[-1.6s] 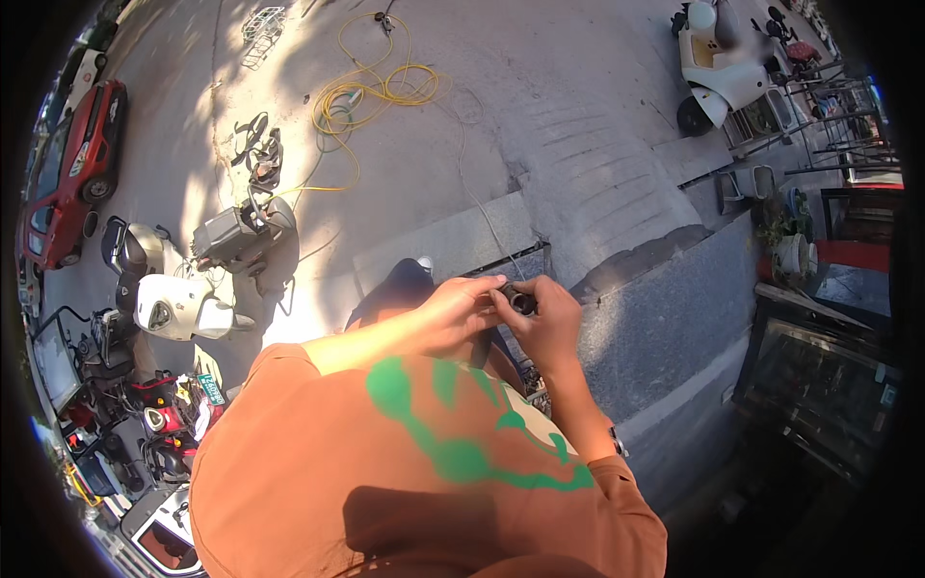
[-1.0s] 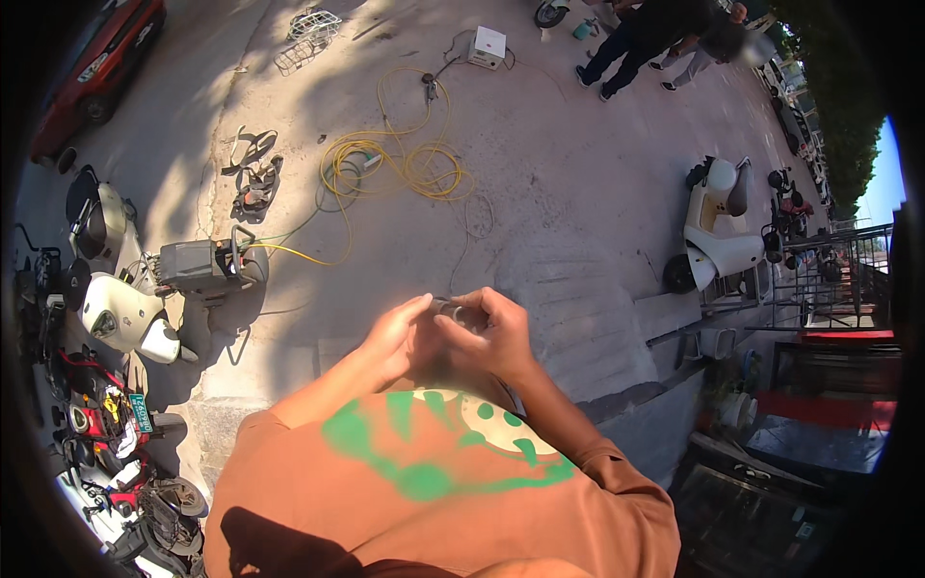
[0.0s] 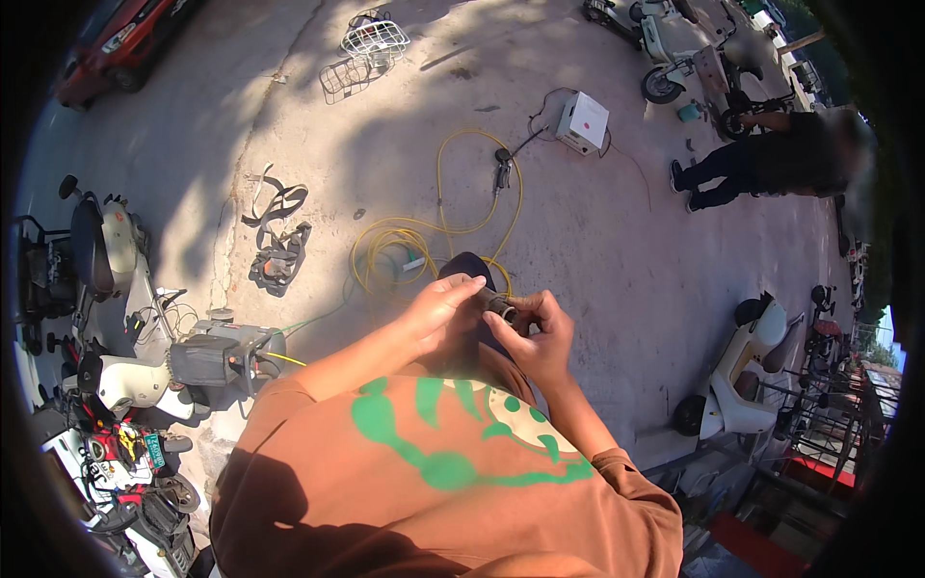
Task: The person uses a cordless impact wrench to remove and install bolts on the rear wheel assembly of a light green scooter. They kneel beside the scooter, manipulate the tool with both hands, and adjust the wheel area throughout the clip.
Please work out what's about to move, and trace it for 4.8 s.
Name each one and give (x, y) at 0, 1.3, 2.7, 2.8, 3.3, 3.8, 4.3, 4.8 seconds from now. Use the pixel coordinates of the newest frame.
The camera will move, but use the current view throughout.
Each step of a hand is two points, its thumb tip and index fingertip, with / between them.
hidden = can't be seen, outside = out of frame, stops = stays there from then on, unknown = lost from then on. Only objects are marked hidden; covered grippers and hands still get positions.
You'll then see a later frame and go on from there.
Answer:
dark metal deep socket: (499, 305) outside outside outside outside outside outside outside
left hand: (480, 277)/(478, 288) outside outside outside outside outside outside outside
right hand: (489, 317)/(514, 309) outside outside outside outside outside outside outside

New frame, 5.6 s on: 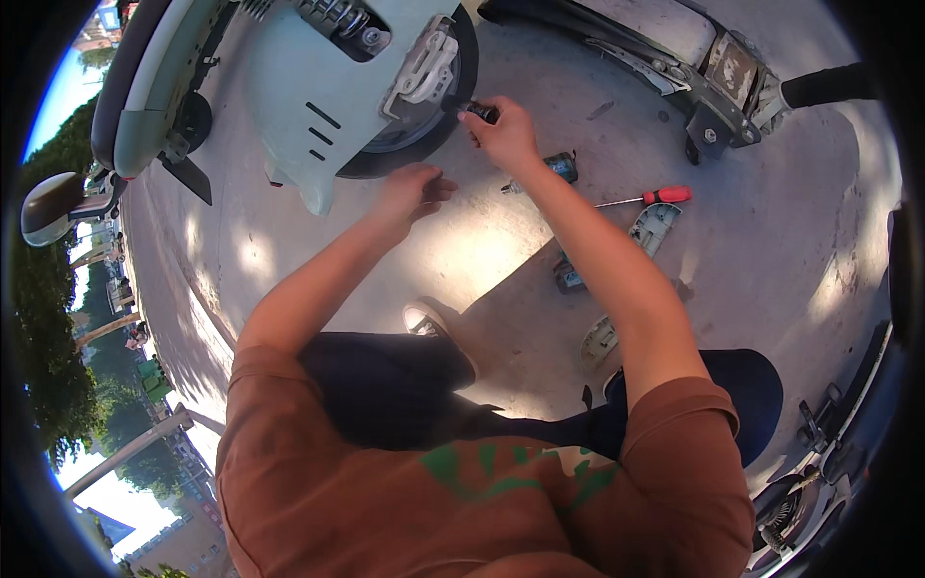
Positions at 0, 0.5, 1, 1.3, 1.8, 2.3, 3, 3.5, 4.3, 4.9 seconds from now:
teal cordless impact wrench: (561, 176) (561, 176) (561, 176) (561, 176) (565, 206) (555, 206) (565, 185) (547, 169) (530, 135) (537, 110)
dark metal deep socket: (480, 111) (478, 88) (458, 93) (453, 91) (460, 86) (460, 86) (460, 86) (460, 86) (465, 87) (468, 91)
left hand: (437, 169)/(442, 174) (436, 138)/(443, 143) (427, 110)/(441, 113) (420, 106)/(434, 114) (454, 126)/(465, 134) (465, 142)/(475, 148) (461, 127)/(473, 136) (450, 119)/(462, 121) (419, 119)/(424, 136) (457, 106)/(471, 105)
right hand: (461, 114)/(474, 110) (459, 93)/(469, 89) (439, 98)/(455, 80) (429, 98)/(444, 74) (564, 198)/(588, 188) (555, 227)/(559, 212) (540, 191)/(543, 169) (534, 176)/(527, 157) (514, 152)/(518, 144) (561, 99)/(537, 84)

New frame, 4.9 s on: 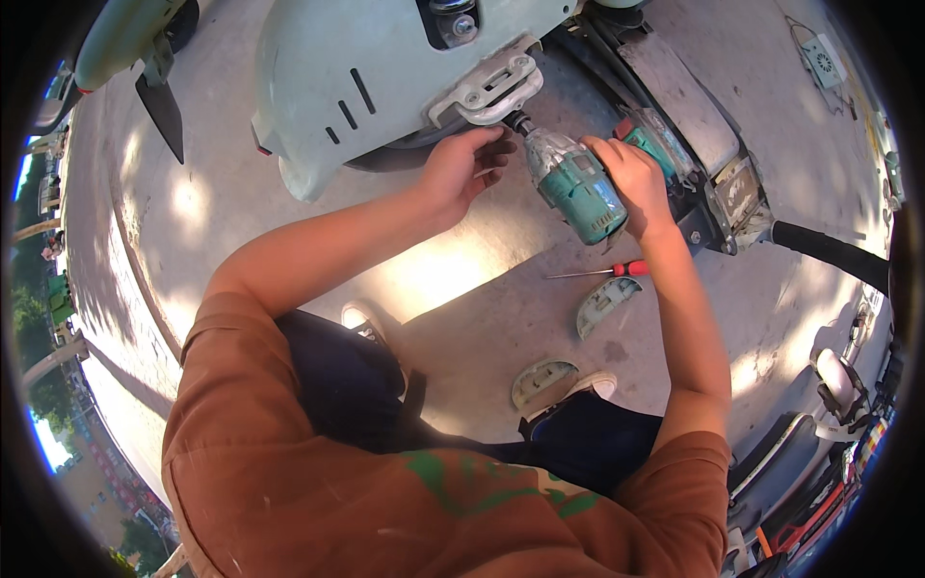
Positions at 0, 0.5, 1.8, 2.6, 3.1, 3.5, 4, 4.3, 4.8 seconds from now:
teal cordless impact wrench: (590, 181) (573, 193) (574, 198) (601, 213) (592, 245) (592, 255) (580, 268) (592, 265) (575, 280)
dark metal deep socket: (516, 120) (510, 121) (520, 118) (527, 129) (531, 156) (527, 156) (524, 164) (523, 160) (521, 184)
left hand: (497, 130)/(508, 133) (480, 112)/(492, 104) (494, 108)/(502, 94) (521, 123)/(522, 110) (531, 124)/(522, 142) (522, 121)/(525, 132) (524, 124)/(521, 136) (513, 125)/(522, 133) (526, 131)/(519, 148)
right hand: (599, 168)/(585, 145) (536, 207)/(535, 194) (538, 208)/(538, 195) (573, 226)/(577, 213) (580, 251)/(583, 228) (551, 257)/(550, 231) (568, 265)/(572, 237) (551, 263)/(556, 253) (561, 274)/(567, 251)

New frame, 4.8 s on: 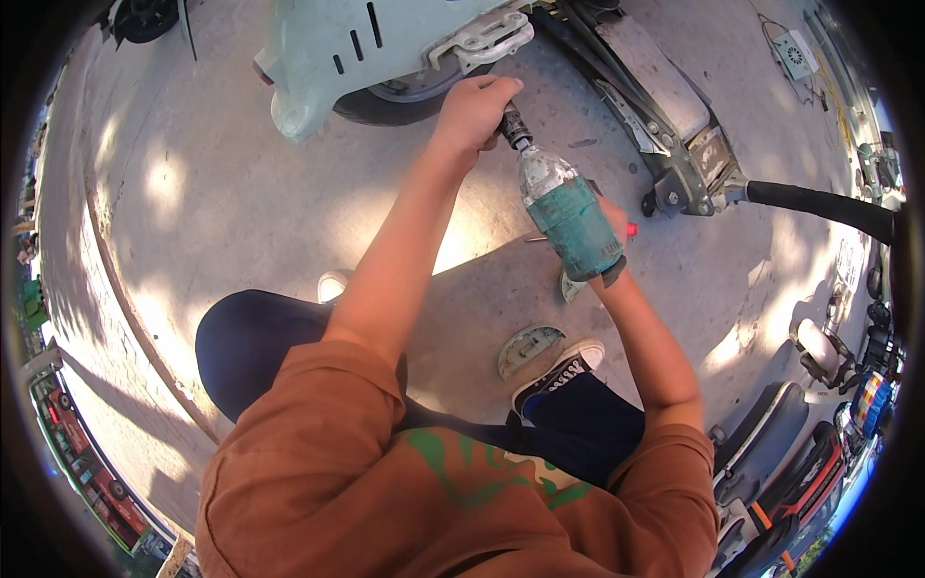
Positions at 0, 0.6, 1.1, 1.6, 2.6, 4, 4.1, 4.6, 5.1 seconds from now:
teal cordless impact wrench: (568, 217) (565, 180) (554, 155) (543, 141) (578, 128) (603, 112) (604, 112) (603, 113) (590, 112)
dark metal deep socket: (512, 126) (511, 92) (510, 81) (496, 77) (531, 71) hidden hidden hidden hidden
left hand: (517, 79)/(510, 94) (508, 85)/(516, 85) (492, 74)/(504, 58) (472, 70)/(489, 60) (495, 55)/(505, 85) (510, 46)/(523, 69) stops
right hand: (551, 218)/(556, 195) (528, 186)/(525, 162) (517, 164)/(515, 141) (508, 151)/(517, 145) (534, 136)/(537, 134) (590, 133)/(557, 121) (590, 133)/(558, 121) (587, 132)/(556, 121) (557, 121)/(554, 129)

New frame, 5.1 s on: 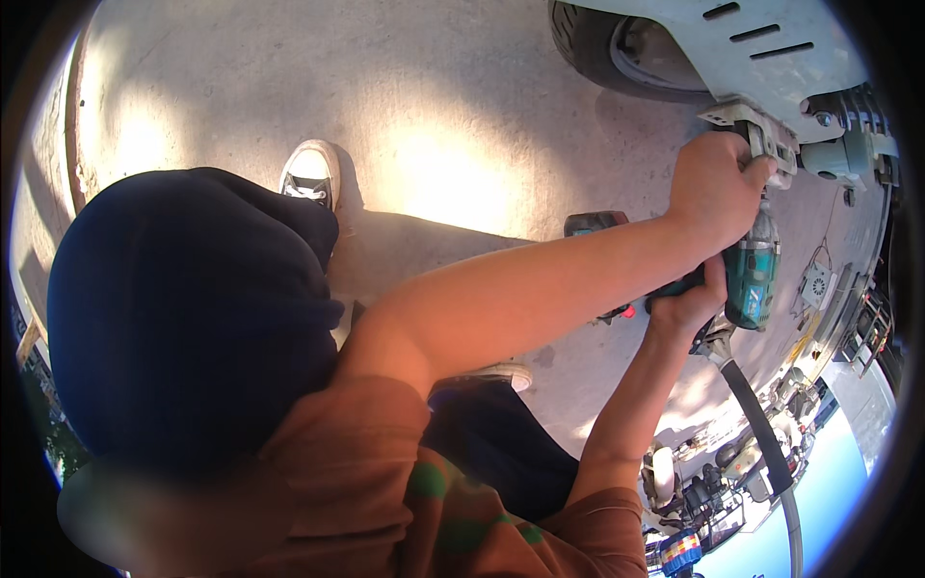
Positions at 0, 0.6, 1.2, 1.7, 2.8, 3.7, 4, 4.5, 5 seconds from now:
teal cordless impact wrench: (741, 272) (741, 272) (732, 279) (701, 294) (614, 285) (729, 275) (730, 273) (735, 271) (726, 280)
dark metal deep socket: hidden hidden (753, 185) (716, 175) (614, 191) (751, 174) (753, 172) (756, 170) (754, 182)
small steel nut: hidden hidden hidden hidden (539, 101) (559, 182) stops
left hand: (765, 167)/(747, 188) (763, 163)/(749, 185) (746, 177)/(726, 182) (731, 189)/(716, 201) (543, 118)/(531, 98) (762, 160)/(748, 180) (742, 148)/(735, 158) (698, 97)/(719, 87) (719, 141)/(720, 137)
right hand: (710, 238)/(703, 243) (709, 238)/(702, 242) (714, 250)/(705, 243) (676, 267)/(664, 243) (596, 274)/(585, 249) (705, 251)/(701, 213) (704, 241)/(699, 207) (711, 237)/(709, 231) (700, 251)/(699, 242)

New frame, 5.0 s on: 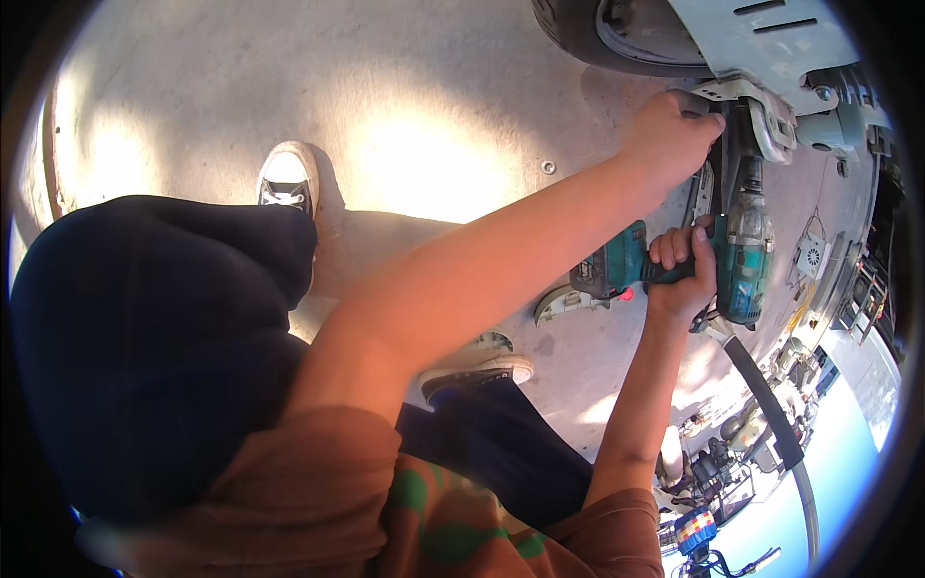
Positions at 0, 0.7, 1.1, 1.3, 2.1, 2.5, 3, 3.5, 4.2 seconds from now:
teal cordless impact wrench: (726, 260) (610, 345) (593, 373) (579, 366) (571, 363) (572, 363) (572, 358) (574, 356) (564, 346)
dark metal deep socket: (750, 159) (599, 265) (607, 292) (594, 284) (594, 281) (593, 282) (591, 274) (589, 273) (576, 263)
small steel nut: (548, 166) (548, 166) (539, 160) (560, 189) (594, 270) stops
left hand: (714, 119)/(713, 114) (589, 241)/(588, 250) (529, 165)/(526, 141) (540, 184)/(540, 169) (689, 39)/(675, 6) (697, 33)/(686, 5) (684, 29)/outside (688, 30)/outside (692, 26)/outside
right hand: (698, 232)/(696, 223) (587, 340)/(588, 331) (570, 365)/(576, 353) (560, 360)/(555, 357) (555, 364)/(559, 354) (556, 365)/(560, 354) (554, 358)/(561, 347) (556, 358)/(559, 347) (542, 352)/(546, 338)

